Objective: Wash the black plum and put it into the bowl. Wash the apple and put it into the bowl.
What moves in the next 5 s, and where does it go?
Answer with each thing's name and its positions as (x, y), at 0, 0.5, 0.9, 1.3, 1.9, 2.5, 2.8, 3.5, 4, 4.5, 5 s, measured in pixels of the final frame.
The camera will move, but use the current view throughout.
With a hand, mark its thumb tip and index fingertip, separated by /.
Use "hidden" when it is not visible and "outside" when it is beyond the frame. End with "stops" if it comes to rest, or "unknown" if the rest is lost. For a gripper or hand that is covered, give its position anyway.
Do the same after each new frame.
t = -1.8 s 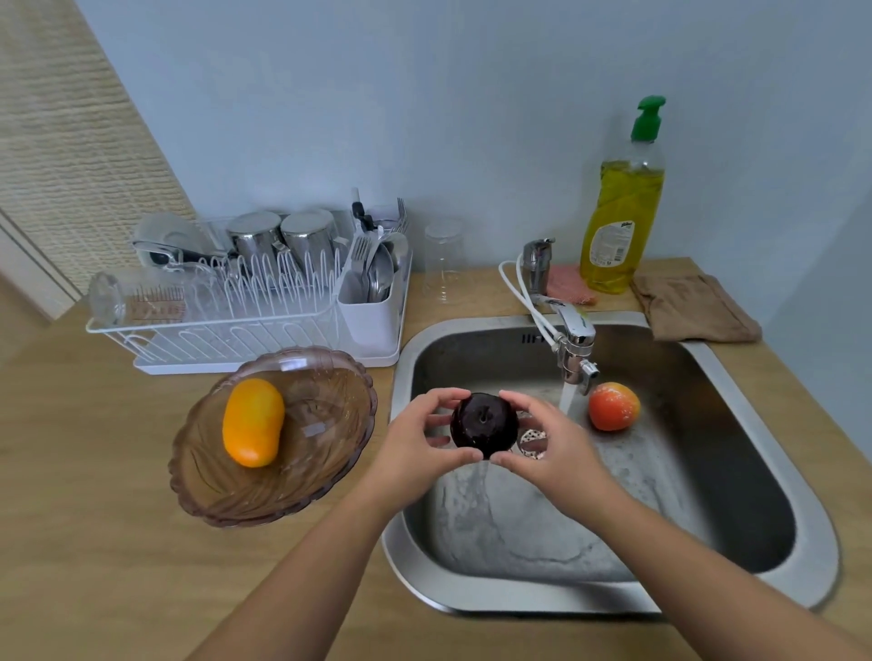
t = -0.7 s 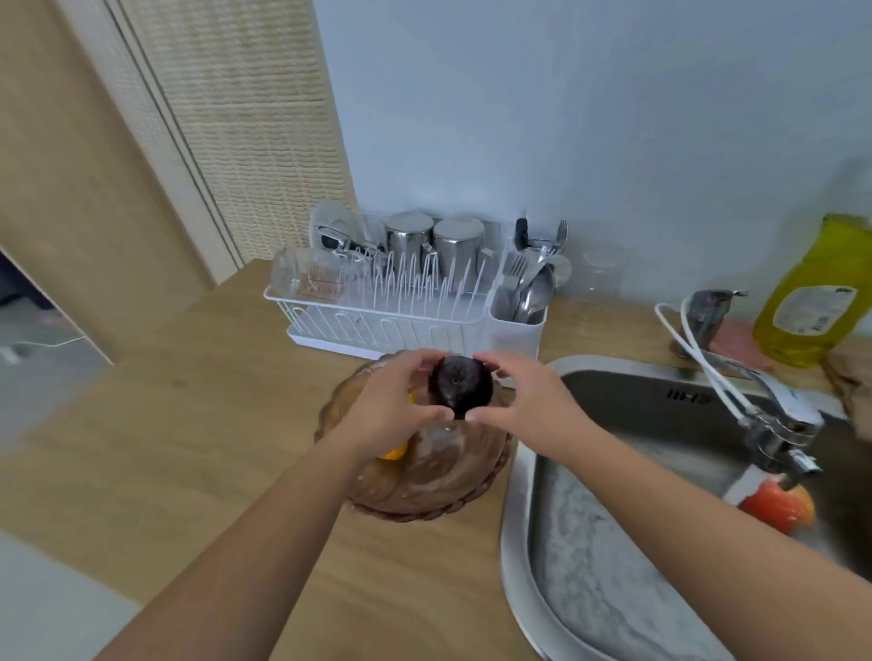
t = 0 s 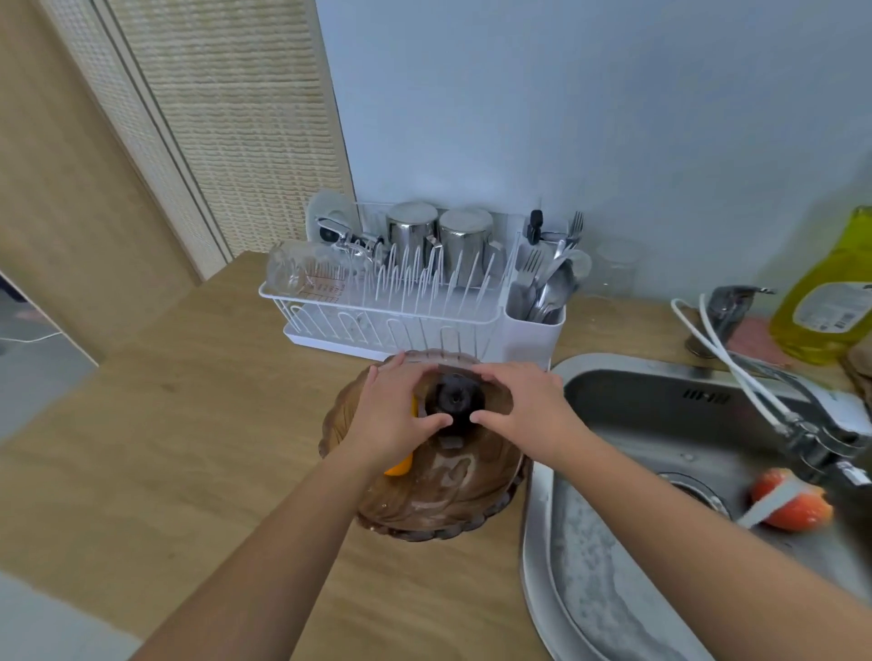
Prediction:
red-yellow apple: (792, 500) (792, 500) (792, 500) (795, 492) (775, 495) (727, 535) (739, 538) (736, 552) (746, 527) stops
left hand: (453, 410)/(441, 357) (723, 551)/(716, 495) (750, 546)/(751, 497) (763, 502)/(767, 463) (755, 512)/(760, 470) (751, 536)/(718, 497) (759, 578)/(747, 499) (744, 506)/(751, 512) (766, 515)/(739, 490) (752, 503)/(743, 492) (775, 535)/(754, 489)
right hand: (468, 408)/(470, 359) (770, 548)/(773, 534) (831, 559)/(833, 518) (793, 512)/(822, 470) (778, 525)/(796, 472) (745, 552)/(748, 500) (778, 521)/(743, 509) (762, 518)/(728, 507) (772, 507)/(744, 493) (779, 490)/(738, 492) (782, 487)/(745, 504)

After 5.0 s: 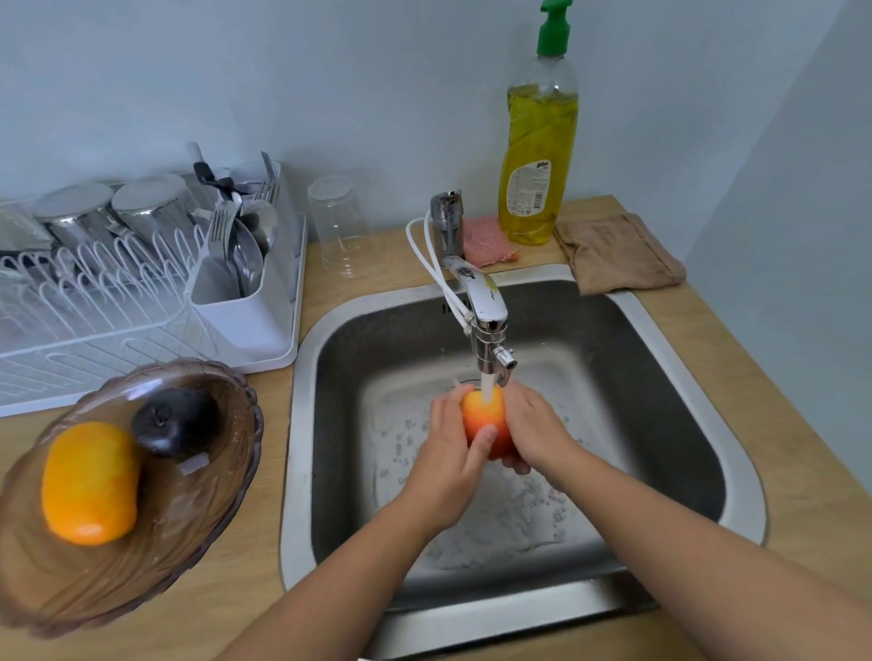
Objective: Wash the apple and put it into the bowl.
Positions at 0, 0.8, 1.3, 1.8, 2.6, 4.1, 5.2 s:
red-yellow apple: (488, 421) (482, 429) (487, 436) (494, 426) (486, 423) (492, 435) (441, 454)
left hand: (496, 422)/(482, 385) (461, 406)/(475, 417) (466, 401)/(478, 412) (476, 394)/(484, 401) (472, 391)/(482, 396) (488, 416)/(483, 400) (447, 462)/(420, 418)
right hand: (504, 373)/(485, 399) (486, 392)/(478, 410) (491, 404)/(470, 396) (496, 390)/(486, 391) (494, 403)/(482, 398) (508, 392)/(488, 402) (449, 470)/(448, 422)

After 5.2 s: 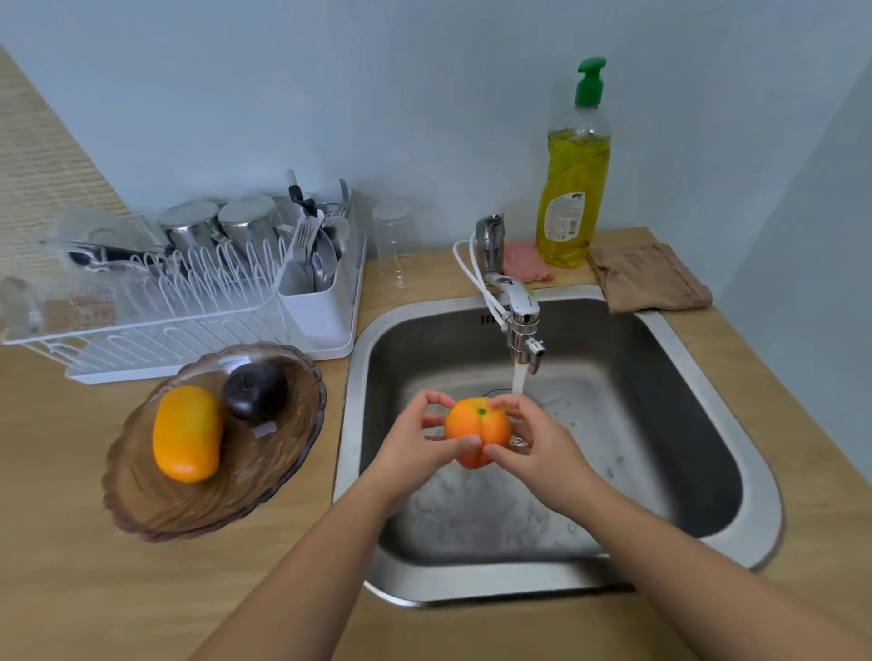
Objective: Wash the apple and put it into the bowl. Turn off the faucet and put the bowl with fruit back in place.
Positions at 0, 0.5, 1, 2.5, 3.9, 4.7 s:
red-yellow apple: (477, 431) (453, 418) (455, 424) (246, 437) (255, 447) (255, 447)
left hand: (481, 440)/(459, 402) (456, 449)/(439, 397) (457, 449)/(441, 398) (234, 448)/(212, 409) (531, 310)/(532, 282) (533, 307)/(533, 280)
right hand: (482, 450)/(484, 407) (458, 445)/(465, 398) (461, 455)/(461, 393) (246, 454)/(248, 386) (517, 242)/(511, 207) (505, 246)/(499, 243)

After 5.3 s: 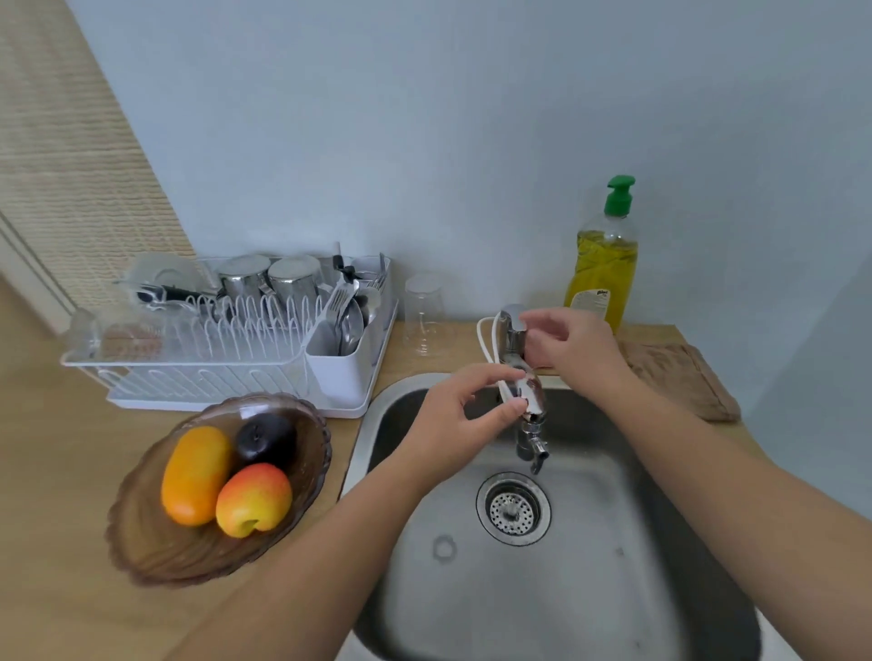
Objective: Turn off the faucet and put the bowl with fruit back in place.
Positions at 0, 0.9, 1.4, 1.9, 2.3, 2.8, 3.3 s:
black plum: (266, 439) (266, 439) (245, 442) (205, 352) (230, 290) (262, 286) (266, 285)
red-yellow apple: (253, 500) (253, 500) (246, 503) (200, 411) (221, 335) (256, 321) (260, 323)
brown glass bowl: (221, 488) (224, 488) (207, 496) (157, 402) (184, 320) (221, 308) (226, 307)
orange-yellow mango: (196, 474) (196, 474) (168, 482) (118, 387) (157, 310) (200, 303) (205, 301)
left hand: (520, 401)/(526, 376) (170, 479)/(161, 442) (137, 490)/(126, 459) (63, 390)/(59, 355) (119, 317)/(117, 284) (170, 309)/(172, 287) (179, 304)/(174, 285)
right hand: (532, 331)/(518, 317) (303, 466)/(323, 421) (302, 469)/(308, 418) (268, 379)/(281, 333) (277, 316)/(292, 281) (299, 297)/(312, 272) (305, 303)/(316, 278)

